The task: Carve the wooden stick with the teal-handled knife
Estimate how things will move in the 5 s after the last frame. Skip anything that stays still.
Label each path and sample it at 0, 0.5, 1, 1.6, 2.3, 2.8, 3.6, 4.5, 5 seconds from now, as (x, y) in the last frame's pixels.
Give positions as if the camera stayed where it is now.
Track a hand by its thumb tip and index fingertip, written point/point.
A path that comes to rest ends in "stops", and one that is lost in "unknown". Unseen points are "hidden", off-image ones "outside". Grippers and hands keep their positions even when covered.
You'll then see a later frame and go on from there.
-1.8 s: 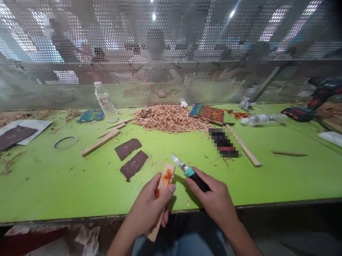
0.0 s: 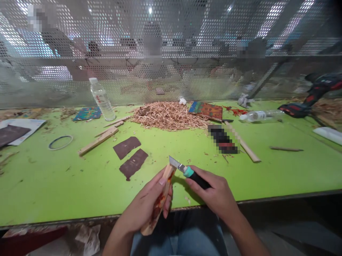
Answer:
flat wooden stick with orange stains: (160, 199) (161, 196) (161, 197) (158, 199) (163, 210) (160, 202) (157, 204) (157, 213) (155, 209)
knife with teal and black handle: (190, 173) (182, 183) (182, 174) (193, 161) (190, 163) (183, 176) (193, 157) (184, 166) (186, 161)
left hand: (167, 176)/(173, 169) (178, 188)/(179, 182) (178, 182)/(175, 188) (172, 181)/(173, 180) (180, 188)/(176, 192) (175, 180)/(173, 185) (171, 178)/(168, 190) (177, 193)/(169, 195) (172, 183)/(164, 188)
right hand: (189, 179)/(186, 168) (181, 190)/(179, 176) (181, 181)/(181, 169) (191, 166)/(192, 159) (188, 170)/(186, 161) (183, 182)/(180, 170) (190, 165)/(190, 158) (182, 171)/(182, 165) (184, 166)/(184, 161)

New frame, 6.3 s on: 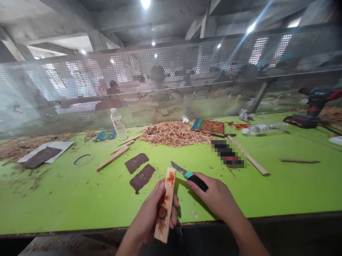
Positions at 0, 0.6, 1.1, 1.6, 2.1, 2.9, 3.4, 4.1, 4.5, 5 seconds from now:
flat wooden stick with orange stains: (166, 204) (166, 195) (167, 194) (168, 193) (170, 187) (172, 183) (174, 187) (170, 183) stops
knife with teal and black handle: (189, 176) (191, 174) (190, 180) (192, 179) (192, 182) (189, 198) (188, 205) (187, 195) (198, 179) (190, 192)
left hand: (166, 182)/(174, 189) (168, 186)/(171, 181) (171, 194)/(166, 177) (170, 196)/(171, 181) (170, 188)/(170, 179) (190, 200)/(172, 178) (188, 208)/(174, 185) (184, 192)/(172, 184) (183, 193)/(174, 190) (185, 195)/(175, 192)
right hand: (189, 181)/(190, 178) (194, 182)/(192, 175) (192, 188)/(188, 181) (194, 187)/(191, 181) (192, 189)/(189, 182) (189, 207)/(186, 196) (188, 213)/(185, 196) (188, 202)/(186, 187) (197, 185)/(197, 176) (189, 201)/(187, 187)

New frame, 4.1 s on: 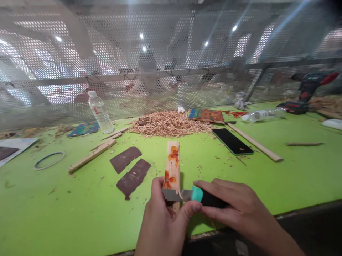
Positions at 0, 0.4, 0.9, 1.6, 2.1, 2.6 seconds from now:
flat wooden stick with orange stains: (172, 182) (175, 185) (175, 184) (178, 184) (183, 187) (182, 188)
knife with teal and black handle: (197, 196) (207, 173) (199, 192) (203, 181) (209, 175) (206, 190)
left hand: (194, 193)/(174, 183) (192, 194)/(178, 191) (196, 198)/(180, 194) (199, 203)/(183, 193) (198, 206)/(183, 196) (197, 204)/(183, 192)
right hand: (200, 207)/(193, 185) (207, 181)/(204, 170) (200, 205)/(194, 185) (203, 189)/(200, 175) (209, 183)/(206, 169) (204, 201)/(199, 183)

